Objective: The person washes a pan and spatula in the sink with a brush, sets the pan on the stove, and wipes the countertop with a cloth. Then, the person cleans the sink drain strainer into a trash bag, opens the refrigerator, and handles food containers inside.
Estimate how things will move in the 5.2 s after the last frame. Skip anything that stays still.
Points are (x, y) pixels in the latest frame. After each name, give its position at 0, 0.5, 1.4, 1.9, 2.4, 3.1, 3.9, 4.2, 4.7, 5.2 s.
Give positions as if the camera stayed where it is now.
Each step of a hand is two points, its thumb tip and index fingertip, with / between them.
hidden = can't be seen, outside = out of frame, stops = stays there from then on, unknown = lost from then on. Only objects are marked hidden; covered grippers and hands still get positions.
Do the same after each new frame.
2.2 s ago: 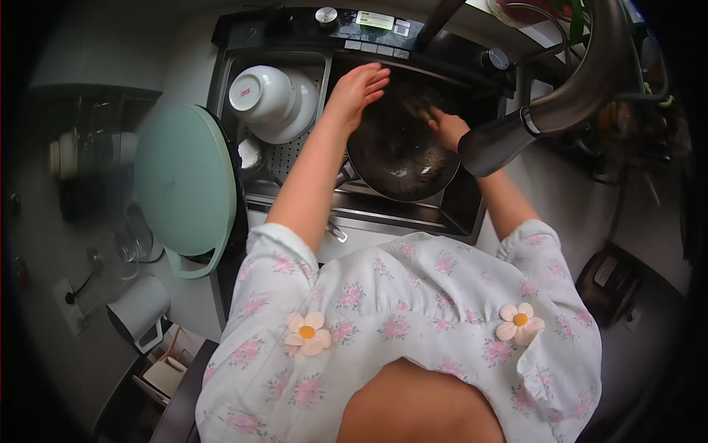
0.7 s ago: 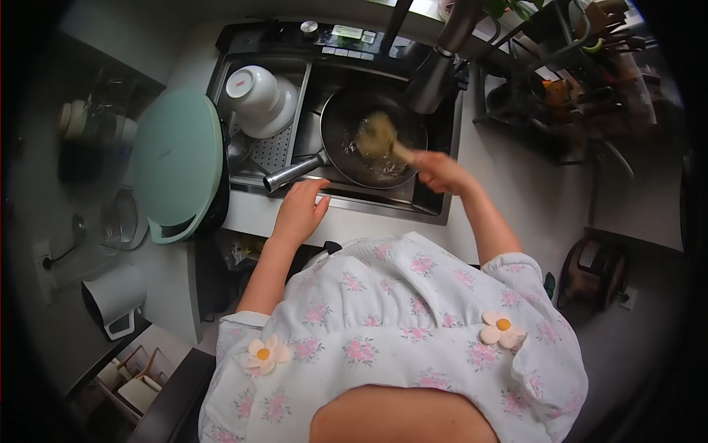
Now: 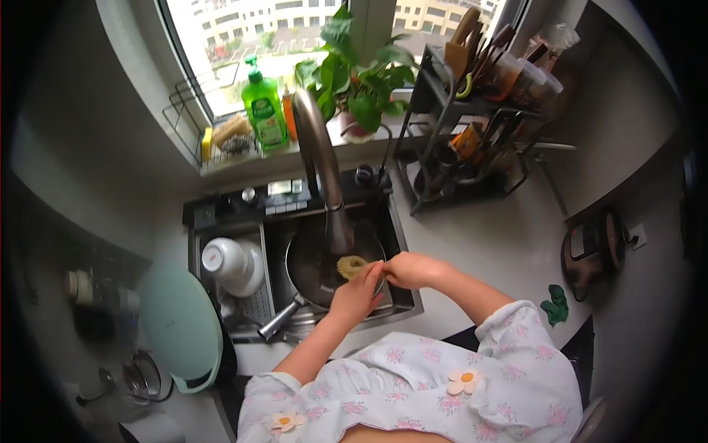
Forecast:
wooden-handled pot brush: (363, 268) (389, 232) (404, 126) (407, 128) (407, 128) (409, 118) stops
green cloth: (555, 305) (555, 305) (555, 305) (555, 305) (555, 305) (560, 299) (475, 281) (426, 253) (387, 196) (372, 178)
left hand: (378, 290)/(379, 271) (396, 235)/(385, 217) (422, 102)/(418, 103) (427, 102)/(421, 100) (424, 103)/(424, 100) (381, 269)/(386, 254) (288, 329)/(279, 319) (281, 327)/(271, 318) stops
right hand: (388, 278)/(386, 274) (384, 272)/(376, 266) (445, 288)/(439, 280) (440, 290)/(435, 282) (442, 289)/(437, 281) (546, 300)/(556, 293) (478, 296)/(478, 290) (414, 256)/(420, 240) (399, 189)/(401, 179) (378, 185)/(379, 173)

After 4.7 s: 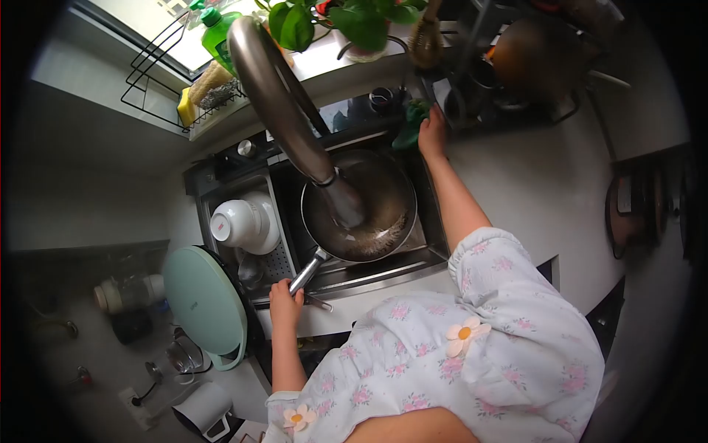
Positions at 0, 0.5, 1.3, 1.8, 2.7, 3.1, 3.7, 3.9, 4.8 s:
green cloth: (412, 125) (382, 101) (327, 117) (265, 134) (254, 158) (267, 156) (213, 166) (217, 164) (232, 127)
right hand: (426, 116)/(427, 103) (397, 114)/(398, 97) (361, 137)/(350, 124) (291, 145)/(281, 139) (280, 175)/(262, 169) (298, 160)/(280, 155) (234, 173)/(229, 155) (238, 171)/(235, 161) (229, 146)/(239, 145)

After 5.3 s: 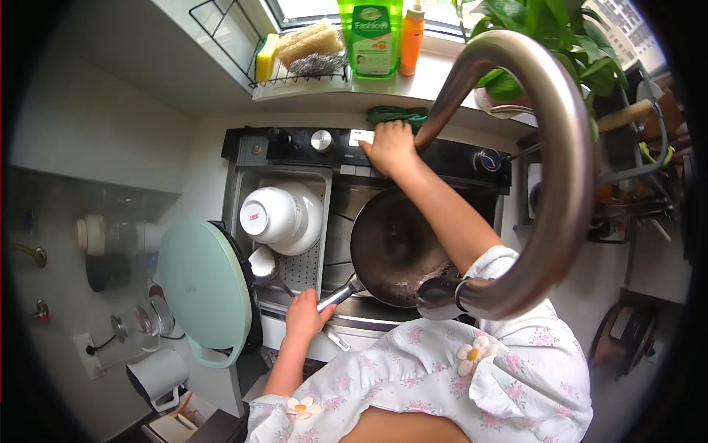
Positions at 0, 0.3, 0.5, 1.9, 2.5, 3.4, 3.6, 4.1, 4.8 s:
dark metal wok with steel handle: (407, 248) (408, 246) (409, 246) (419, 250) (417, 253) (440, 280) (443, 299) (454, 317) (420, 295)
green cloth: (396, 117) (395, 121) (395, 121) hidden hidden (505, 257) (509, 300) (509, 309) (510, 313)
left hand: (332, 309)/(316, 302) (334, 307)/(317, 303) (333, 307)/(315, 303) (336, 307)/(316, 305) (339, 309)/(319, 303) (382, 339)/(381, 337) (397, 355)/(403, 355) (406, 383)/(422, 382) (391, 375)/(386, 371)
right hand: (361, 145)/(378, 133) (466, 157)/(462, 151) (432, 116)/(419, 113) (521, 167)/(520, 153) (516, 156)/(511, 153) (505, 276)/(504, 271) (510, 316)/(511, 306) (509, 321)/(512, 311) (519, 317)/(524, 307)

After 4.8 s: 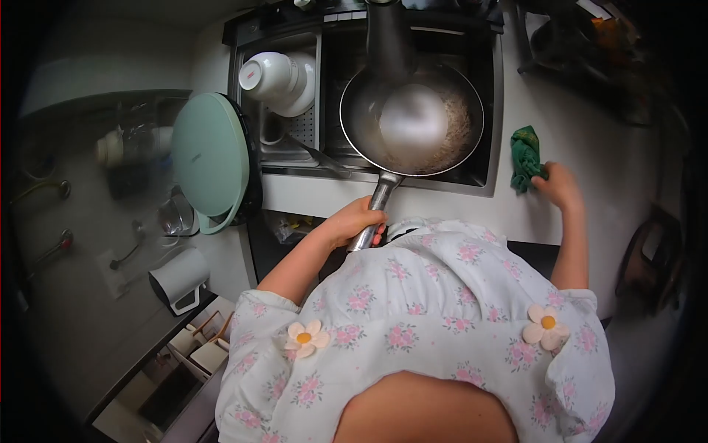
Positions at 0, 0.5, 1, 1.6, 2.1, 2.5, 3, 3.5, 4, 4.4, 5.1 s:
dark metal wok with steel handle: (412, 117) (414, 116) (416, 115) (421, 104) stops
green cloth: (525, 158) (531, 149) (538, 138) stops
right hand: (539, 172)/(545, 163) (411, 40)/(393, 13) (401, 47)/(389, 28) (391, 139)/(385, 115) (405, 118)/(397, 108) (411, 123)/(399, 113) (387, 125)/(374, 105) (409, 146)/(404, 130) (393, 155)/(381, 133) (397, 144)/(378, 124) (392, 129)/(388, 127)

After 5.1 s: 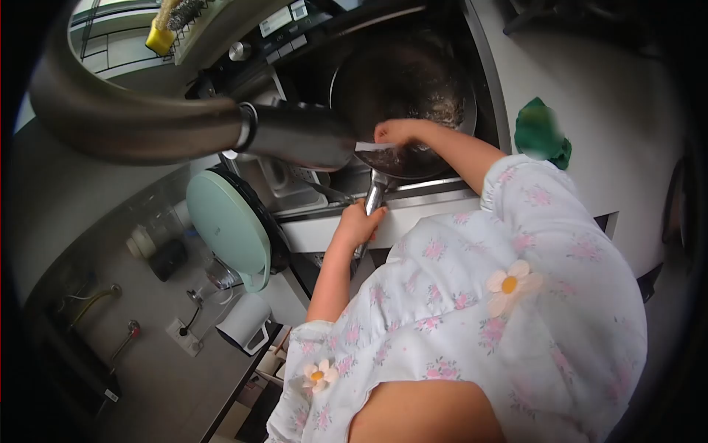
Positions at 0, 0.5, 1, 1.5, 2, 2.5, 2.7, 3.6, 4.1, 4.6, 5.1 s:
dark metal wok with steel handle: (403, 106) (401, 107) (397, 131) (405, 133) (463, 181) (422, 220) (415, 233) (529, 339) (630, 368) (628, 363) (628, 353)
green cloth: (541, 133) (541, 133) (541, 133) (541, 133) (539, 152) (511, 185) (513, 186) (560, 201) (577, 363) (601, 367) (597, 355)
left hand: (383, 211)/(373, 216) (385, 211)/(373, 216) (392, 225)/(388, 226) (396, 227)/(392, 224) (404, 264)/(424, 259) (389, 297)/(409, 296) (379, 303)/(399, 305) (416, 359)/(439, 351) (569, 398)/(571, 384) (601, 375)/(599, 368) (601, 363)/(598, 356)
right hand: (384, 140)/(381, 137) (422, 142)/(422, 133) (324, 41)/(318, 44) (421, 91)/(412, 73) (537, 183)/(545, 165) (511, 180)/(522, 179) (515, 177)/(526, 176) (555, 201)/(565, 192) (585, 359)/(588, 349) (606, 366)/(609, 360) (600, 356)/(603, 348)

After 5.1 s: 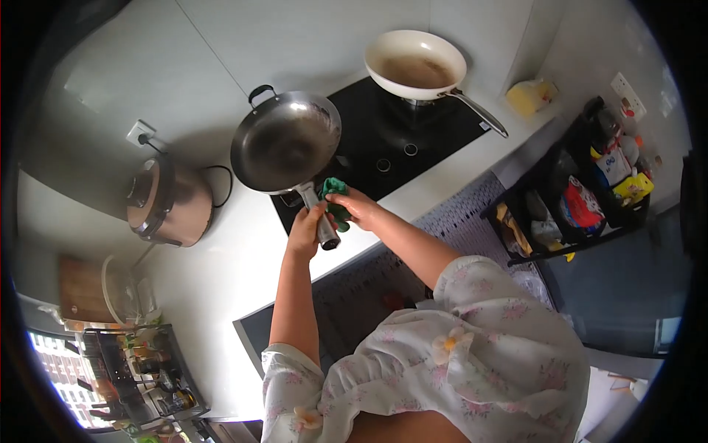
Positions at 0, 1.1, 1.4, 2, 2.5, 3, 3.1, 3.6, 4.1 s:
dark metal wok with steel handle: (287, 142) (255, 195) (255, 195) (255, 195) (255, 195) hidden hidden hidden hidden
green cloth: (335, 202) (246, 282) (245, 385) (256, 380) (287, 411) outside outside (224, 378) (224, 378)
left hand: (321, 201)/(328, 207) (310, 426)/(315, 421) outside/(307, 439) outside outside outside outside outside outside
right hand: (330, 195)/(327, 192) (241, 304)/(232, 295) (254, 400)/(245, 398) (265, 399)/(251, 395) (289, 427)/(278, 432) outside outside (246, 434)/(243, 436) (285, 428)/(283, 426)

